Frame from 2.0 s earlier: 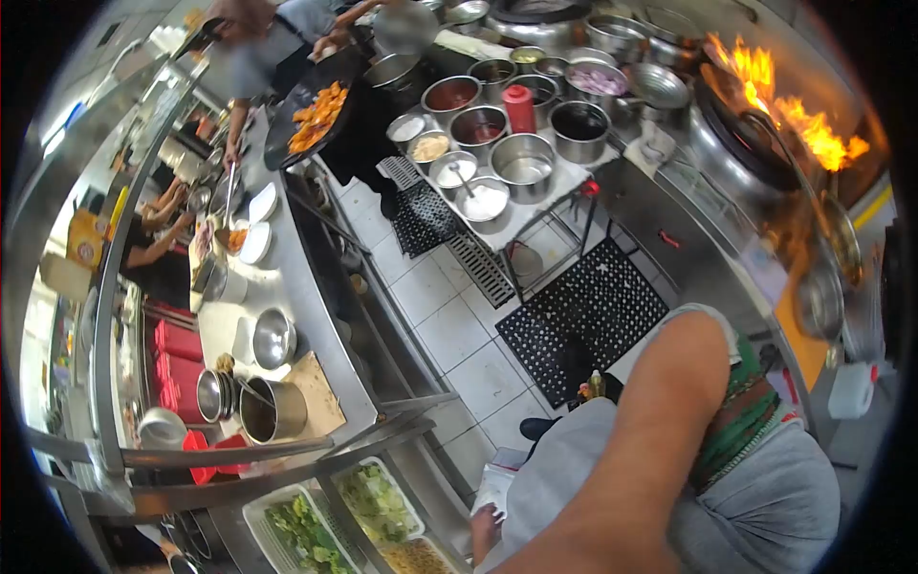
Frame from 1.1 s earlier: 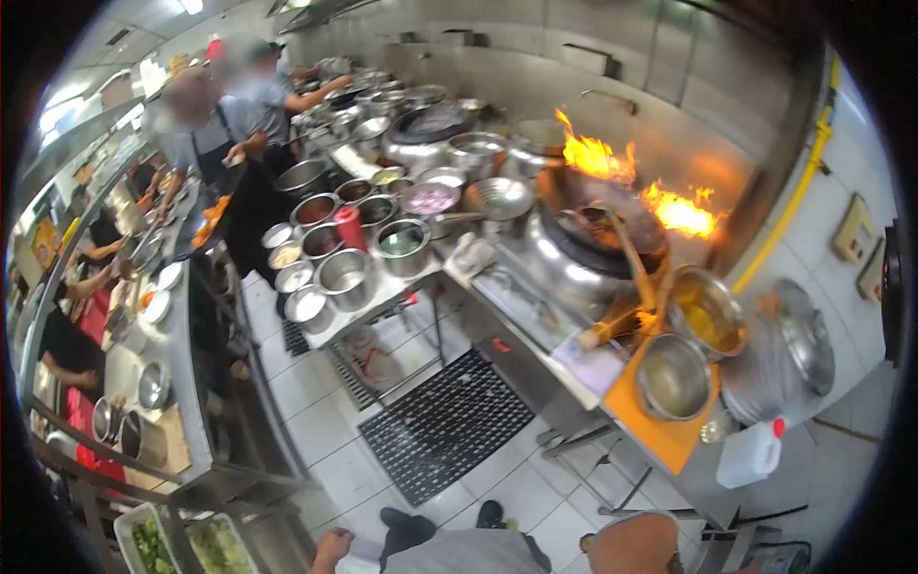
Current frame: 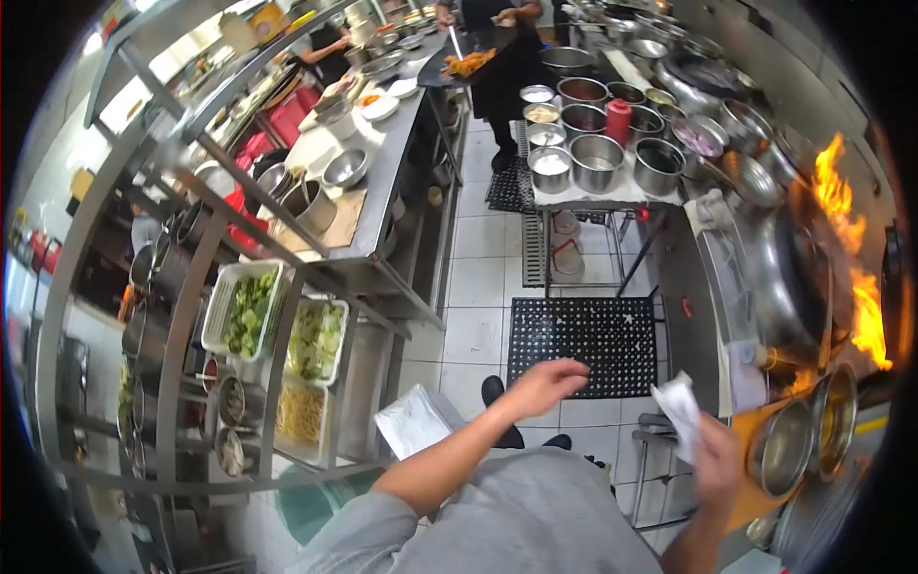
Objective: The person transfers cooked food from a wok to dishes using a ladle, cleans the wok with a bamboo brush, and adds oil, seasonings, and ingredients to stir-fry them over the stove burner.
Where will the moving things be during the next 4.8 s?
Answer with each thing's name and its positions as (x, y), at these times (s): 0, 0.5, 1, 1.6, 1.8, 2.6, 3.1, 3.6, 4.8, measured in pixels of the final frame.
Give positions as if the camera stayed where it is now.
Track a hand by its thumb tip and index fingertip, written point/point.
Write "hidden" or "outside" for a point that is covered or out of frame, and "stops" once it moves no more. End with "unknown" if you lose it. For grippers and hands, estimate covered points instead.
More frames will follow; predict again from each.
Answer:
white paper tissue: (678, 412) (577, 334) (396, 243) (355, 192) (437, 211) (390, 251) (357, 200) (393, 222) (469, 262)
left hand: (583, 381)/(586, 373) (605, 361)/(605, 353) (397, 257)/(396, 251) (358, 199)/(359, 193) (412, 210)/(421, 204) (379, 257)/(388, 256) (356, 206)/(359, 211) (380, 225)/(387, 224) (459, 272)/(464, 271)
right hand: (694, 439)/(689, 411) (609, 334)/(586, 330) (541, 378)/(534, 362) (572, 340)/(578, 342) (568, 350)/(574, 352) (606, 362)/(608, 364) (609, 386)/(612, 393) (613, 395)/(612, 399) (587, 374)/(597, 368)

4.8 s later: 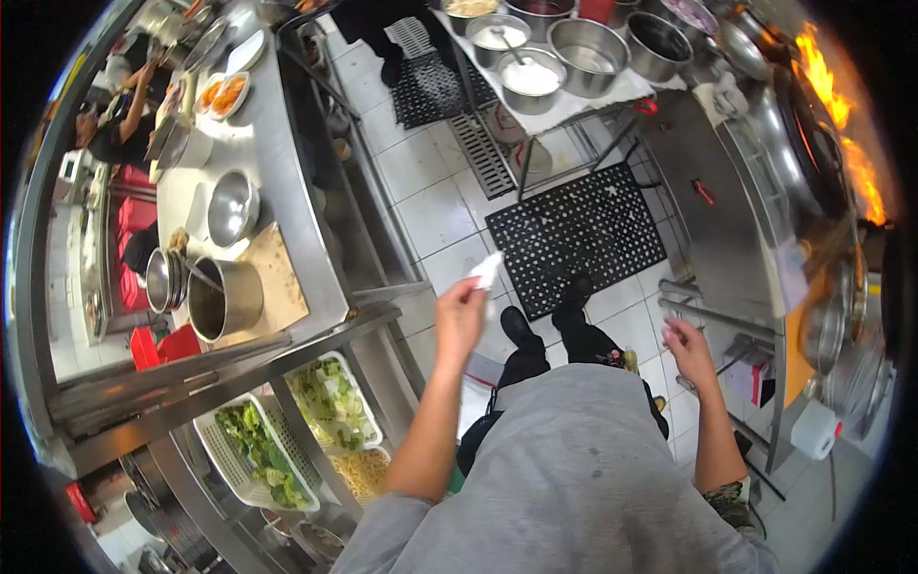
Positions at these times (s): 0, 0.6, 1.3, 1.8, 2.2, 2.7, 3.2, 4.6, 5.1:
white paper tissue: (488, 270) (680, 282) (779, 245) (752, 207) (764, 216) (785, 232) (700, 329) hidden hidden
left hand: (484, 290)/(487, 283) (684, 277)/(680, 275) (772, 249)/(779, 246) (752, 199)/(751, 194) (752, 203)/(750, 196) (790, 247)/(787, 239) (698, 290)/(695, 308) (491, 428)/(496, 422) (519, 332)/(508, 327)
right hand: (667, 336)/(668, 320) (686, 298)/(680, 280) (756, 349)/(754, 341) (751, 367)/(750, 362) (749, 348)/(744, 344) (783, 249)/(770, 242) (699, 309)/(689, 317) (670, 371)/(663, 345) (847, 254)/(858, 237)

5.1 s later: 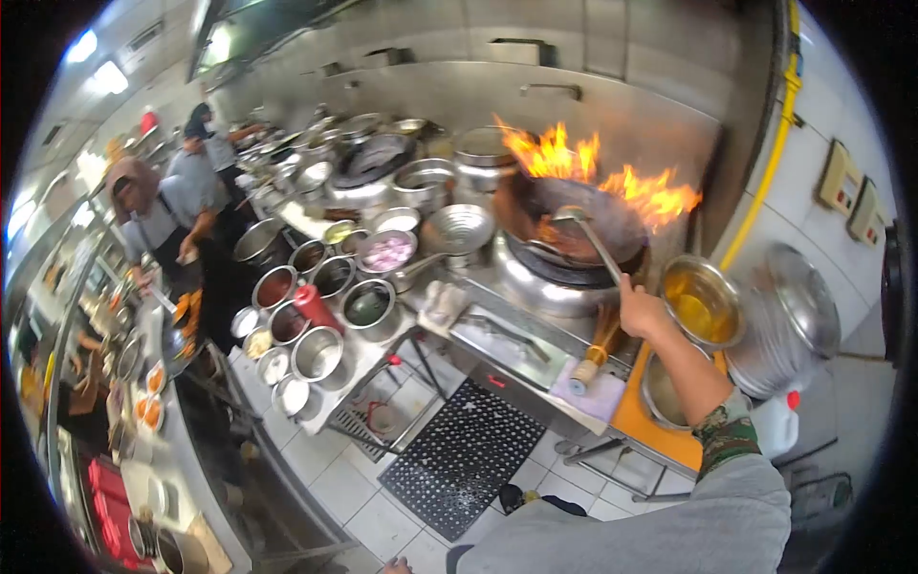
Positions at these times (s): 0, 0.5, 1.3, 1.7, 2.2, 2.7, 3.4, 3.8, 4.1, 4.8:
long steel ladle with wooden handle: (604, 255) (606, 241) (602, 252) (603, 238) (598, 237) (599, 240) (611, 259) stops
grey cloth: (442, 304) (442, 304) (442, 304) (442, 304) (442, 304) (446, 305) (416, 311) (402, 361) (359, 429) (232, 561)
left hand: (403, 559)/(397, 558) (398, 526)/(398, 526) (541, 261)/(540, 244) (563, 257)/(554, 254) (536, 266)/(532, 242) (433, 294)/(429, 301) (392, 306)/(425, 307) (383, 362)/(383, 358) (341, 422)/(339, 419) outside
right hand: (629, 314)/(635, 281) (622, 283)/(622, 265) (621, 299)/(624, 283) (624, 283)/(628, 264) (623, 289)/(628, 268) (615, 286)/(620, 265) (413, 324)/(418, 300) (423, 329)/(425, 323) (381, 415)/(381, 405) (215, 520)/(217, 522)

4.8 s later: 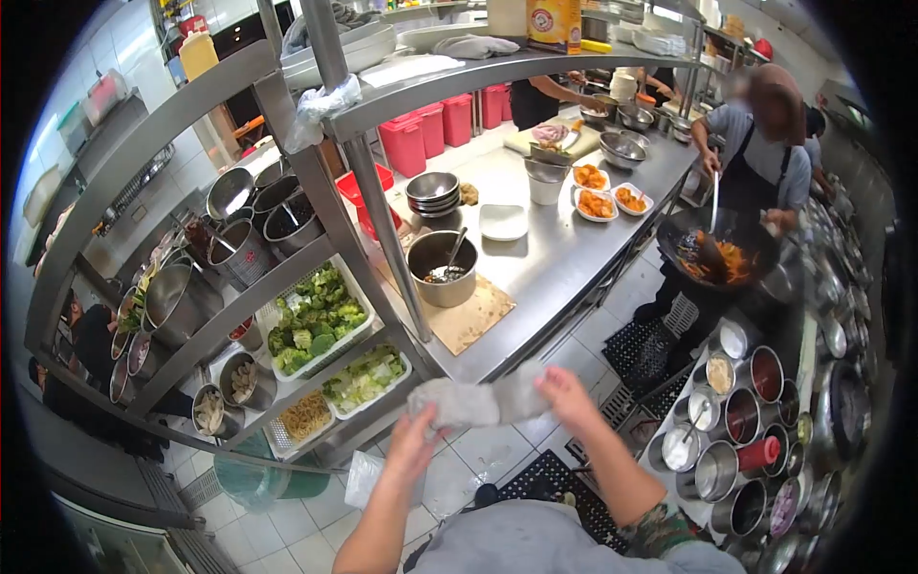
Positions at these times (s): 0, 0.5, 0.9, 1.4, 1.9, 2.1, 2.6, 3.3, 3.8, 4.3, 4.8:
grey cloth: (480, 400) (485, 351) (494, 341) (471, 362) (477, 357) (479, 356) (481, 355) (508, 377) (600, 480) outside outside
left hand: (435, 405)/(438, 395) (418, 358)/(411, 371) (424, 354)/(419, 367) (443, 368)/(436, 380) (443, 369)/(440, 377) (443, 366)/(439, 372) (460, 354)/(449, 368) (506, 360)/(498, 361) (619, 465)/(629, 479) outside outside
right hand: (537, 379)/(531, 374) (534, 299)/(541, 308) (553, 283)/(563, 293) (474, 342)/(478, 333) (452, 365)/(455, 360) (455, 362)/(459, 359) (500, 328)/(507, 322) (509, 375)/(511, 370) (661, 506)/(654, 481) unknown

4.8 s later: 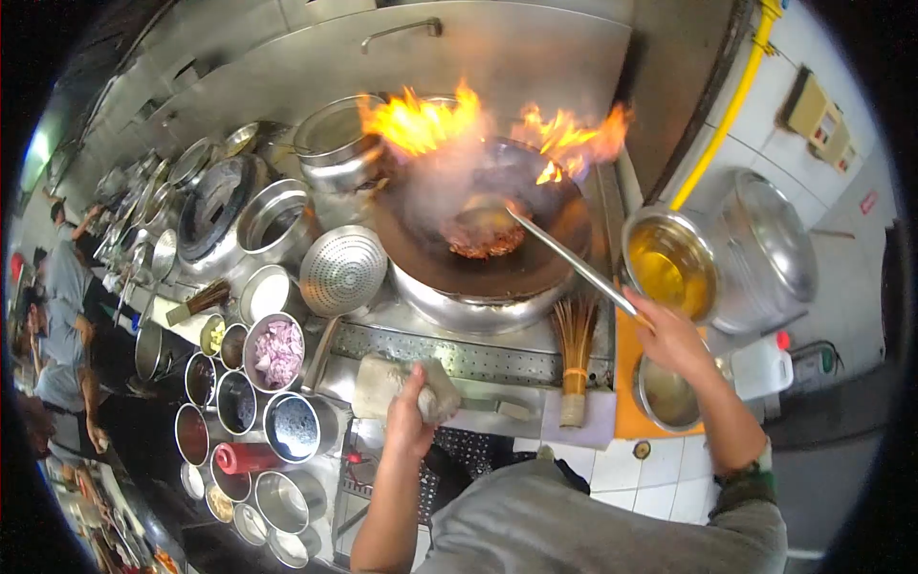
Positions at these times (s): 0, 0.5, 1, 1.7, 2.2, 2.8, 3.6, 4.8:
long steel ladle with wooden handle: (571, 258) (549, 272) (578, 261) (591, 284) (584, 288) (550, 260) (577, 259) (660, 293)
large dark wok: (482, 222) (482, 222) (482, 227) (481, 245) (480, 234) (483, 221) (480, 250) (485, 231)
grey cloth: (436, 393) (415, 397) (480, 321) (486, 342) (487, 329) (482, 313) (475, 368) (469, 328)
left hand: (418, 367)/(439, 370) (397, 367)/(419, 369) (476, 292)/(495, 299) (476, 307)/(492, 310) (476, 298)/(493, 307) (471, 283)/(487, 289) (468, 324)/(481, 319) (477, 301)/(483, 297)
right hand: (642, 327)/(627, 288) (623, 354)/(610, 311) (656, 356)/(646, 313) (683, 349)/(665, 313) (680, 353)/(658, 316) (613, 338)/(607, 296) (656, 338)/(640, 299) (674, 402)/(682, 353)

